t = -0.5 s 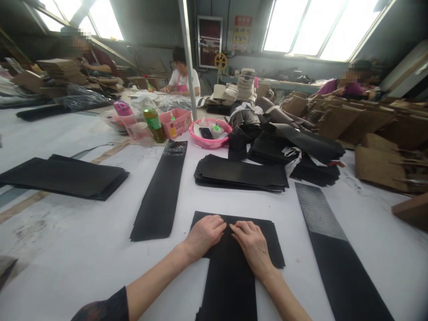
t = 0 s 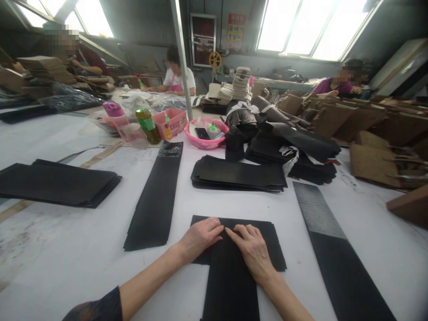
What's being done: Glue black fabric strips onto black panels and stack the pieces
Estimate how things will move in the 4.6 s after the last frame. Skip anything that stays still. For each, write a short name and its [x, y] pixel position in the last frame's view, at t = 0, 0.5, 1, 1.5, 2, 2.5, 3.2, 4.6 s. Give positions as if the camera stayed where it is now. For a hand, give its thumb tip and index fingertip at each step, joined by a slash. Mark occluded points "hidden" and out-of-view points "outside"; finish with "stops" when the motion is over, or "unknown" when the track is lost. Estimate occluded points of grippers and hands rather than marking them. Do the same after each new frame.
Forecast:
black fabric panel bundle: [231, 280] [231, 279] [232, 277] [233, 279] [234, 280] [234, 294] outside outside
left hand: [222, 236]/[225, 228] [218, 234]/[224, 229] [212, 234]/[217, 229] [217, 236]/[225, 227] [210, 236]/[220, 228] [208, 236]/[219, 231] [232, 250]/[234, 255] [236, 274]/[237, 274]
right hand: [237, 239]/[226, 228] [238, 239]/[226, 228] [237, 240]/[226, 227] [240, 238]/[231, 229] [252, 242]/[246, 233] [241, 237]/[240, 234] [244, 250]/[239, 254] [244, 266]/[242, 273]

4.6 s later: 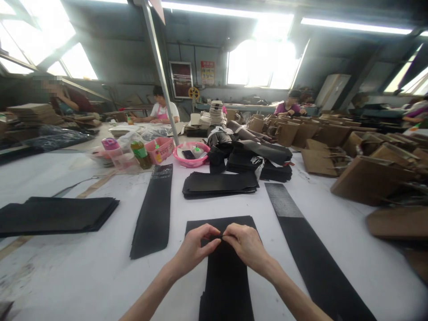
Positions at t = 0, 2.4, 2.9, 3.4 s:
black fabric panel bundle: [226, 285] hidden [214, 173] [216, 179]

